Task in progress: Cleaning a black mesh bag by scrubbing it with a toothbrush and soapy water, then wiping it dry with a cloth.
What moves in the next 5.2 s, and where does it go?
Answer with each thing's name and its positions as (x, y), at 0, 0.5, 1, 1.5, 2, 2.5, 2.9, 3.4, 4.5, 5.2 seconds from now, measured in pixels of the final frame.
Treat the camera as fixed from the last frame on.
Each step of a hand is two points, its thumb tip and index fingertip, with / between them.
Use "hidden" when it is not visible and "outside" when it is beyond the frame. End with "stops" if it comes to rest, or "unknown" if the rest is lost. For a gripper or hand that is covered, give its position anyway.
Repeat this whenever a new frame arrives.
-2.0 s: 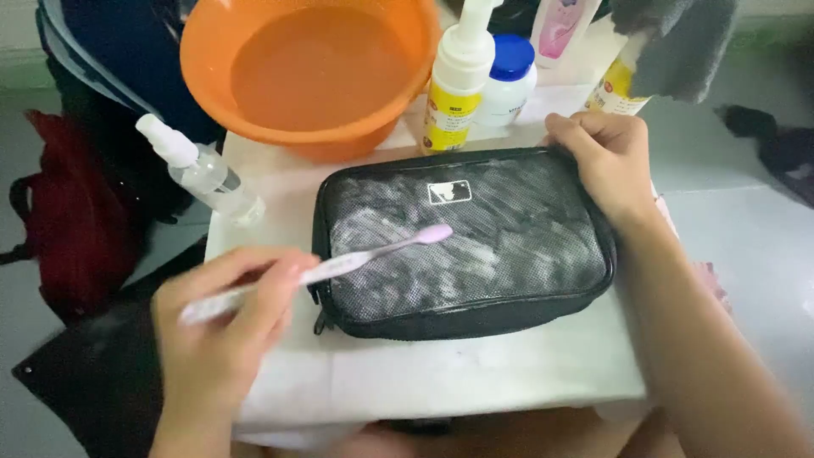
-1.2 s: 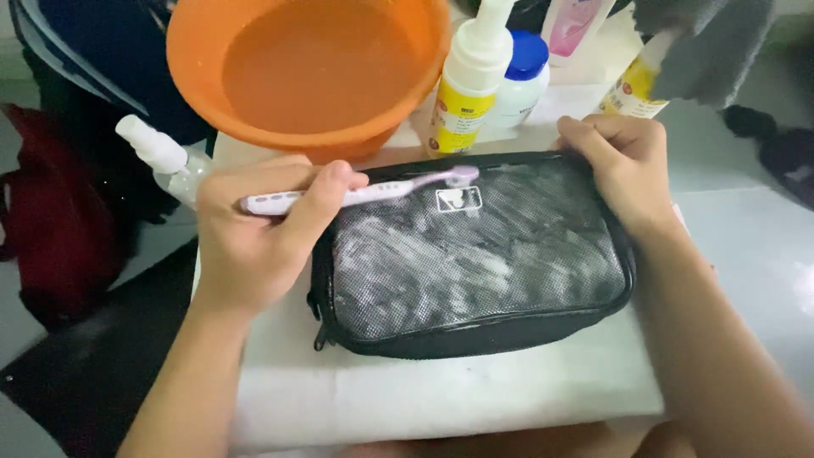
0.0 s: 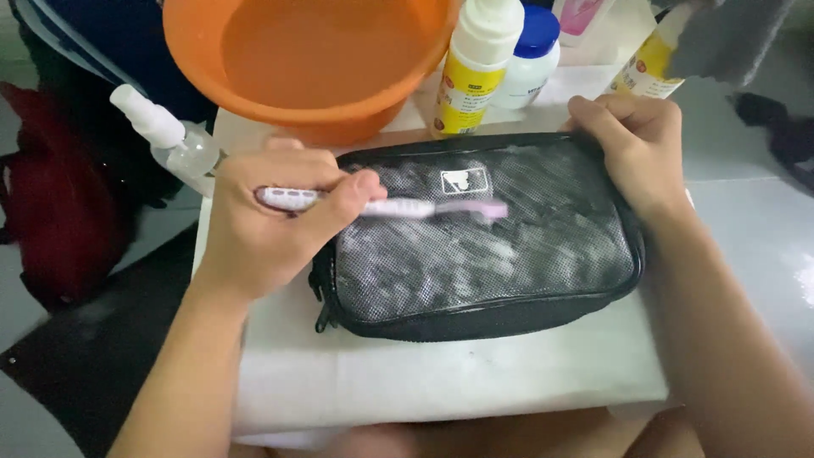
white and pink toothbrush: (383, 206) (410, 213) (414, 217) (407, 188) (404, 199) (404, 203) (406, 226) (406, 227) (422, 186) (421, 181)
left hand: (374, 182)/(386, 205) (407, 242)/(407, 211) (415, 246)/(410, 198) (397, 201)/(402, 182) (397, 207)/(396, 200) (394, 211)/(400, 207) (396, 234)/(401, 224) (396, 234)/(402, 221) (402, 203)/(397, 177) (401, 191)/(398, 186)

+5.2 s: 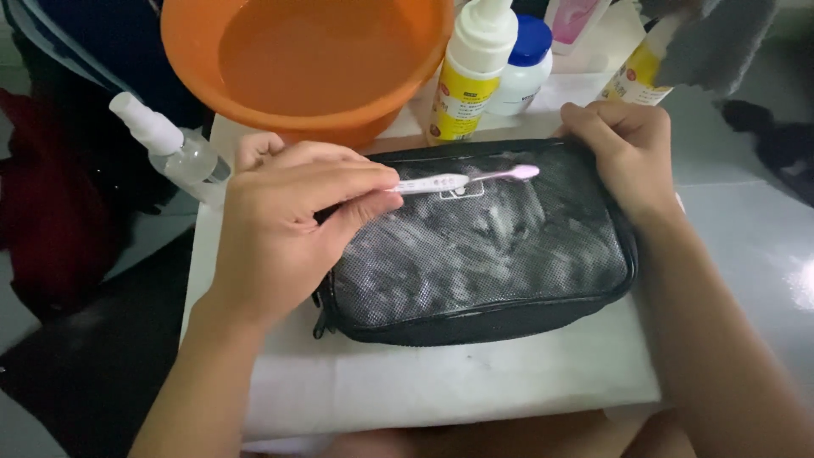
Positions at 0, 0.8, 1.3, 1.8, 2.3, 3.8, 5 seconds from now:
white and pink toothbrush: (417, 186) (430, 205) (424, 195) (412, 194) (327, 237) (324, 242) (328, 250)
left hand: (397, 196)/(394, 191) (405, 216)/(412, 212) (405, 211)/(407, 196) (390, 200)/(385, 186) (299, 231)/(289, 223) (256, 225)/(297, 247) (270, 215)/(308, 250)

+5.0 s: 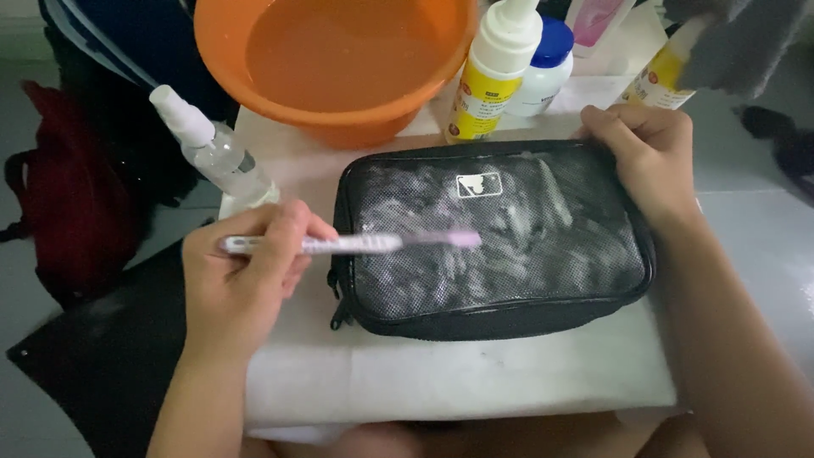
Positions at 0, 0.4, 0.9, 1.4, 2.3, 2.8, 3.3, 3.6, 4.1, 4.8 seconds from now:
white and pink toothbrush: (350, 243) (340, 217) (333, 215) (292, 212) (341, 269) (349, 272) (354, 270) (359, 271) (368, 271) (364, 237)
left hand: (296, 207)/(330, 243) (290, 203)/(331, 225) (276, 199)/(318, 218) (211, 184)/(269, 205) (273, 209)/(321, 259) (289, 215)/(332, 264) (293, 215)/(334, 255) (298, 220)/(339, 257) (317, 225)/(350, 259) (326, 241)/(349, 232)

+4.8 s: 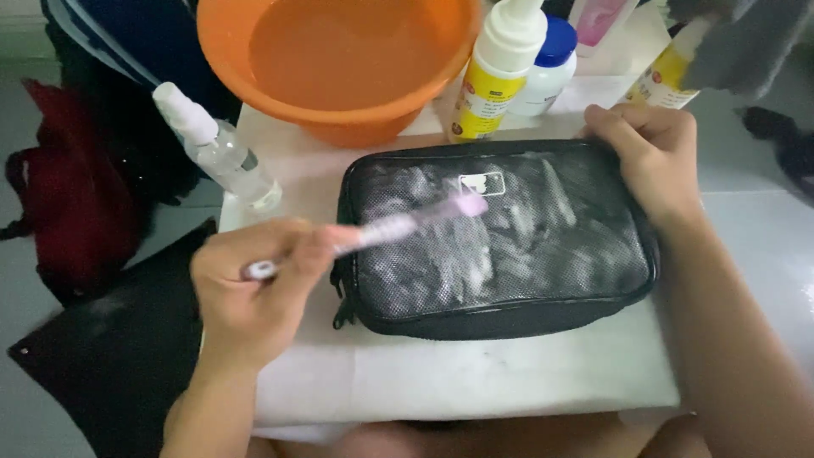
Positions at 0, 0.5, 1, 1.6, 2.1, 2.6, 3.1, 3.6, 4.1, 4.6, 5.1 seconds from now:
white and pink toothbrush: (366, 235) (355, 227) (355, 236) (347, 234) (370, 253) (360, 242) (338, 231) (337, 250) (349, 263) (359, 274) (351, 253)
left hand: (329, 240)/(352, 230) (311, 216)/(343, 222) (300, 217)/(342, 234) (288, 211)/(333, 234) (321, 229)/(355, 249) (307, 223)/(347, 238) (273, 204)/(324, 225) (267, 210)/(326, 239) (283, 218)/(340, 253) (291, 222)/(347, 261) (282, 212)/(339, 247)

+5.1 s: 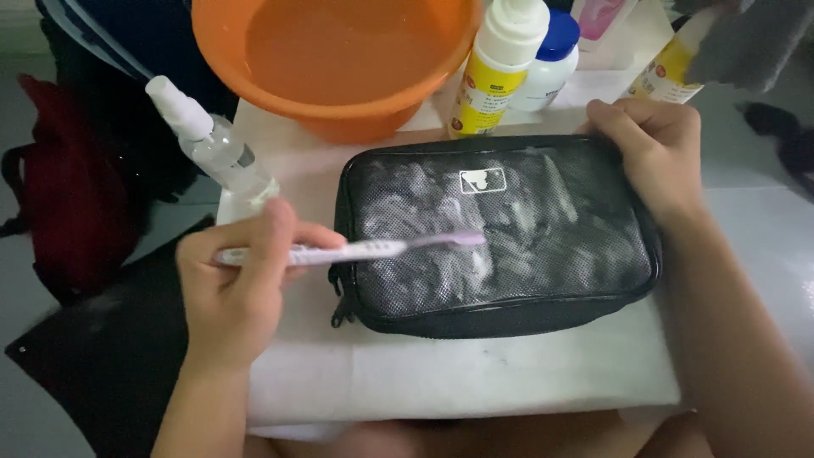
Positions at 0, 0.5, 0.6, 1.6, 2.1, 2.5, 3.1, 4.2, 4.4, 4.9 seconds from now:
white and pink toothbrush: (350, 251) (318, 228) (325, 258) (285, 235) (290, 243) (296, 251) (307, 262) (293, 239) (284, 218) (308, 240)
left hand: (278, 209)/(338, 245) (231, 189)/(297, 214) (230, 193)/(298, 236) (191, 189)/(264, 219) (197, 190)/(266, 229) (218, 193)/(273, 232) (224, 199)/(276, 243) (190, 195)/(264, 232) (187, 184)/(257, 215) (216, 193)/(282, 234)

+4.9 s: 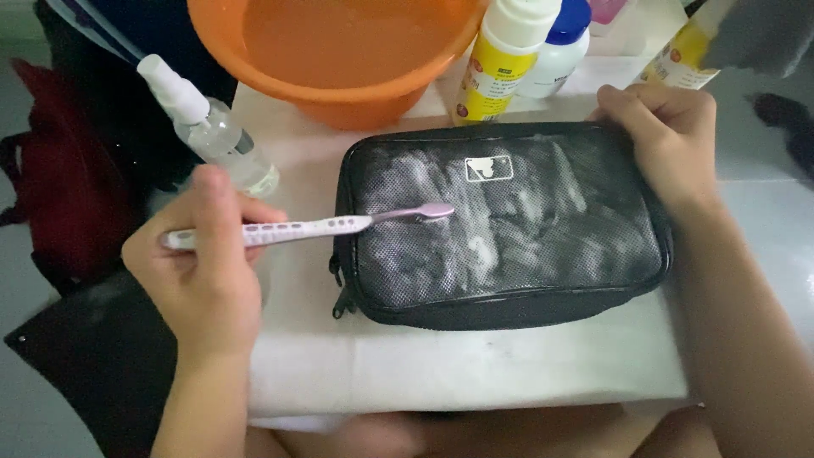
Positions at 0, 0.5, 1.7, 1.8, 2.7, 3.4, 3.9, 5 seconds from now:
white and pink toothbrush: (308, 228) (297, 240) (313, 247) (299, 223) (256, 214) (250, 220) (227, 217) (254, 200)
left hand: (212, 177)/(281, 222) (195, 176)/(258, 229) (246, 207)/(285, 235) (232, 192)/(274, 218) (149, 166)/(226, 200) (125, 171)/(208, 217) (96, 177)/(192, 213) (157, 171)/(225, 194)

